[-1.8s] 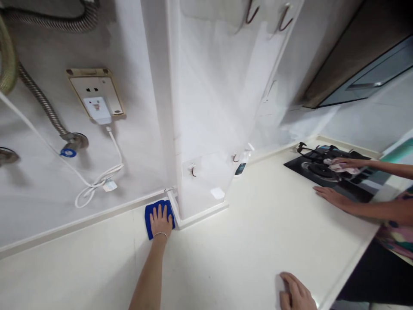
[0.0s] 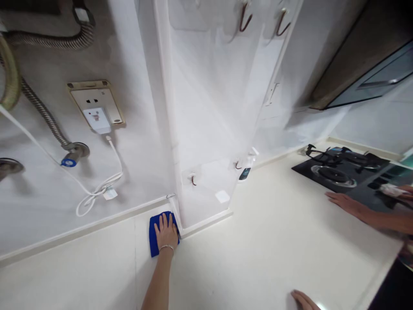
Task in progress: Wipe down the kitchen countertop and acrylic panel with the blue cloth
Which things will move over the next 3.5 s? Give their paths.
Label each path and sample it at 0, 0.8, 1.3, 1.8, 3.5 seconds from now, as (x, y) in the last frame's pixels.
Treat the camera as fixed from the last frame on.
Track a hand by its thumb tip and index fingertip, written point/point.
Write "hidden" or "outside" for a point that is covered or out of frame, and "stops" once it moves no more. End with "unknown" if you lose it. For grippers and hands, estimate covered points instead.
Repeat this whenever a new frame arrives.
blue cloth: (164, 233) (162, 220) (161, 258) (166, 307) (163, 220)
left hand: (172, 225)/(170, 215) (171, 214)/(168, 205) (173, 248)/(166, 235) (179, 296)/(171, 275) (171, 215)/(170, 207)

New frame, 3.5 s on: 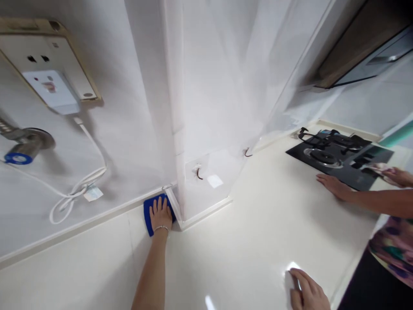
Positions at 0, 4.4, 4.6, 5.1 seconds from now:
blue cloth: (159, 214) (157, 213) (157, 214) (179, 268)
left hand: (167, 208)/(165, 199) (169, 209)/(163, 199) (168, 209)/(163, 199) (193, 262)/(185, 243)

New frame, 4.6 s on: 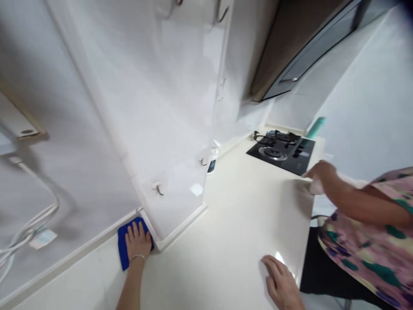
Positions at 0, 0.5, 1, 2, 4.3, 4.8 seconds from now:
blue cloth: (135, 242) (163, 298) (238, 278) (250, 268) outside outside
left hand: (146, 233)/(140, 223) (178, 286)/(167, 266) (256, 273)/(240, 252) outside unknown
right hand: (271, 277)/(261, 261) (273, 278)/(262, 260) (275, 277)/(265, 263) (252, 270)/(240, 252) outside outside/(90, 304)

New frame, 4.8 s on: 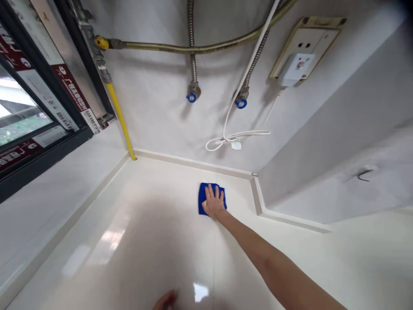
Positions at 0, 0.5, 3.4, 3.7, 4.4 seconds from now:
blue cloth: (212, 199) (193, 251) (152, 174) (168, 171) (240, 190)
right hand: (205, 203)/(206, 188) (198, 261)/(189, 239) unknown

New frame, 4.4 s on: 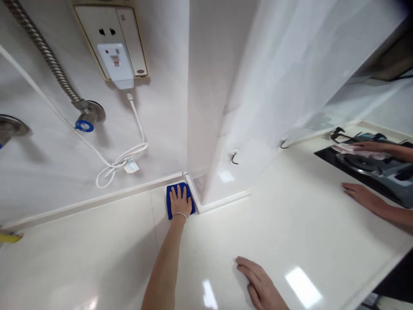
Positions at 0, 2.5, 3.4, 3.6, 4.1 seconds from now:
blue cloth: (180, 200) outside (203, 302) (201, 303) (205, 308)
left hand: (189, 199)/(184, 188) outside outside/(200, 307) outside outside
right hand: (252, 285)/(238, 270) (252, 289)/(240, 274) (251, 281)/(238, 269) (226, 264)/(216, 251) (197, 280)/(198, 271)

